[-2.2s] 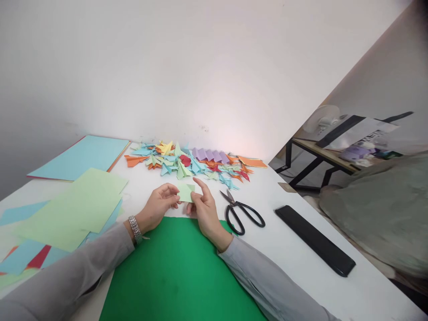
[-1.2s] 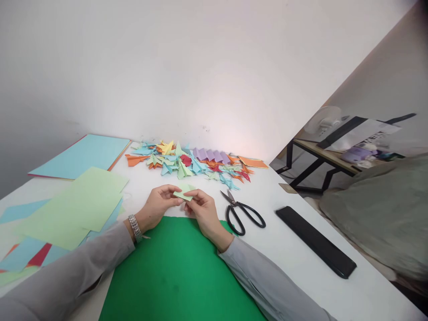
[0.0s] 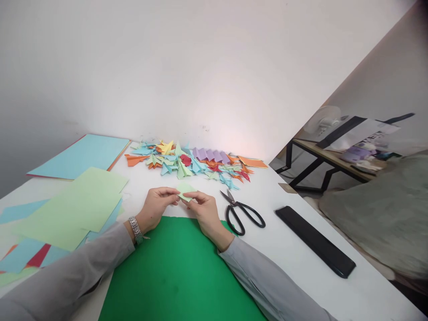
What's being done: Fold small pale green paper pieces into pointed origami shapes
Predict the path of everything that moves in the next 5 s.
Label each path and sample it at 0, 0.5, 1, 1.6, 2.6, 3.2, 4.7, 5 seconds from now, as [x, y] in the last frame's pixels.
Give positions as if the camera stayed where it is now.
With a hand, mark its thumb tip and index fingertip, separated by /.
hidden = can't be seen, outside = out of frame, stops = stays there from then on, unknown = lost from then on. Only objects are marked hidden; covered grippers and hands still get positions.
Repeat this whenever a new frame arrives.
left hand: [181, 196]/[180, 193] [180, 197]/[181, 194] [183, 196]/[182, 196] [183, 199]/[173, 195] [184, 198]/[179, 199] [179, 194]/[172, 188] [182, 190]/[177, 187] [186, 196]/[176, 188]
right hand: [185, 200]/[183, 195] [186, 194]/[184, 194] [186, 193]/[188, 194] [187, 193]/[189, 195] [188, 192]/[193, 195] [190, 191]/[199, 191] [186, 193]/[191, 203] [187, 192]/[189, 201]

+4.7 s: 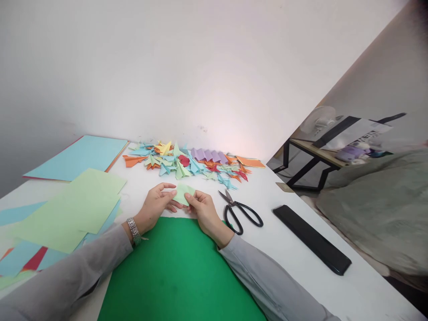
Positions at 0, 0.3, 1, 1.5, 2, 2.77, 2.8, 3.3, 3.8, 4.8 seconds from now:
small pale green folded paper: [183, 193] [183, 193] [185, 192] [184, 195] [182, 195] [182, 196] [182, 195] [177, 196] [174, 198] [176, 202]
left hand: [180, 190]/[176, 187] [184, 197]/[174, 189] [182, 198]/[174, 187] [178, 193]/[175, 186] [181, 198]/[177, 189] [176, 186]/[174, 186] [176, 187]/[175, 186] [179, 192]/[177, 192] [179, 192]/[178, 194] [182, 194]/[177, 198]
right hand: [184, 193]/[190, 203] [185, 192]/[187, 202] [183, 194]/[182, 199] [181, 197]/[184, 205] [179, 199]/[179, 205] [177, 200]/[178, 213] [178, 199]/[178, 212] [181, 197]/[188, 194] [178, 201]/[181, 199] [178, 201]/[184, 193]

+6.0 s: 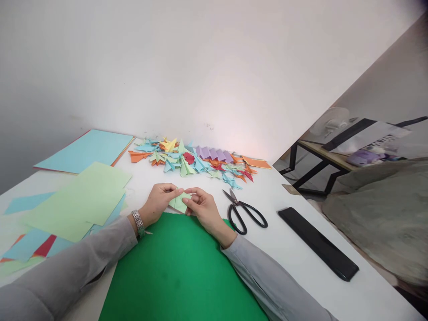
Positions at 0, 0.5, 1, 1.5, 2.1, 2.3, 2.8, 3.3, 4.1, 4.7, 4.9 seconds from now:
small pale green folded paper: [180, 202] [179, 204] [178, 203] [179, 205] [180, 205] [180, 202] [181, 202] [186, 202] [191, 204] stops
left hand: [186, 190]/[179, 197] [187, 193]/[176, 199] [180, 181]/[177, 196] [188, 192]/[176, 202] [187, 190]/[175, 201] [185, 185]/[180, 198] [187, 188]/[179, 202] [189, 197]/[183, 206] [189, 205]/[181, 213] [192, 207]/[179, 213] [193, 206]/[181, 212]
right hand: [183, 199]/[185, 194] [180, 200]/[182, 200] [180, 200]/[182, 201] [180, 200]/[182, 205] [180, 198]/[185, 208] [181, 197]/[187, 212] [181, 198]/[183, 207] [185, 192]/[189, 200] [189, 190]/[193, 198] [187, 192]/[188, 204] [194, 186]/[189, 204]

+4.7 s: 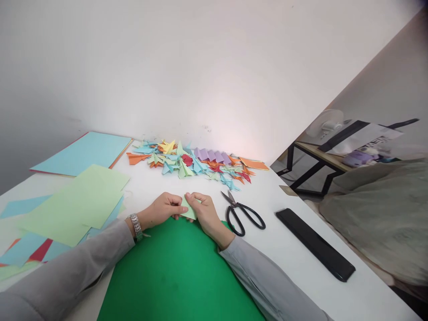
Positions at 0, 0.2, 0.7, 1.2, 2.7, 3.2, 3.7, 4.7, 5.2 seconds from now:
small pale green folded paper: [188, 209] [189, 209] [189, 208] [188, 200] [182, 203] [183, 205] [182, 207] [181, 208] [182, 194]
left hand: [190, 210]/[178, 216] [191, 209]/[180, 216] [191, 209]/[178, 215] [191, 206]/[181, 214] [187, 196]/[183, 200] [183, 199]/[184, 197] [186, 200]/[183, 196] [187, 204]/[184, 198] [183, 194]/[178, 189]
right hand: [185, 195]/[186, 207] [192, 189]/[187, 207] [192, 189]/[193, 206] [193, 189]/[189, 210] [186, 195]/[187, 202] [187, 199]/[186, 197] [186, 195]/[186, 199] [183, 196]/[186, 207] [195, 188]/[195, 192]

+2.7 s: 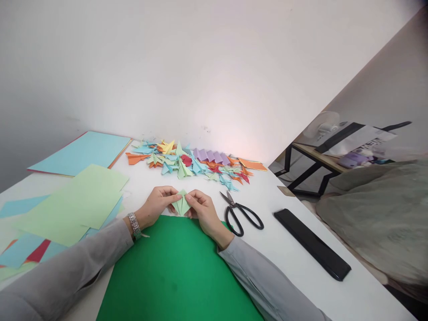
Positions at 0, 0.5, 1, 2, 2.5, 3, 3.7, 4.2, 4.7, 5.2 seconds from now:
small pale green folded paper: [181, 202] [182, 204] [181, 206] [180, 207] [182, 193] [182, 194] [180, 199] [181, 198] [184, 198] [185, 198]
left hand: [186, 195]/[182, 200] [182, 198]/[183, 196] [185, 199]/[182, 195] [187, 204]/[184, 197] [182, 193]/[177, 188] [183, 197]/[179, 195] [176, 200]/[184, 190] [183, 200]/[185, 189] [179, 201]/[186, 192] [179, 201]/[186, 194]
right hand: [185, 194]/[186, 201] [186, 198]/[185, 196] [185, 195]/[186, 199] [182, 196]/[185, 206] [194, 187]/[194, 191] [185, 194]/[190, 191] [185, 200]/[186, 196] [186, 192]/[187, 196] [190, 190]/[189, 196] [190, 191]/[191, 195]

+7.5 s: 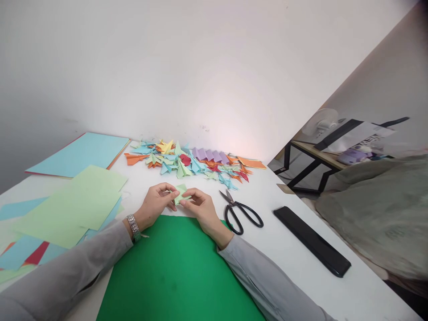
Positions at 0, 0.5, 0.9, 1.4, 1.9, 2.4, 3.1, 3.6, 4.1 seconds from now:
small pale green folded paper: [181, 193] [182, 193] [182, 193] [182, 194] [179, 196] [180, 200] [181, 204] [182, 206] [180, 210]
left hand: [182, 191]/[176, 193] [181, 196]/[178, 191] [181, 203]/[179, 192] [178, 203]/[181, 193] [178, 200]/[180, 189] [181, 199]/[179, 195] [184, 200]/[183, 196] [183, 197]/[185, 198] [185, 201]/[189, 196]

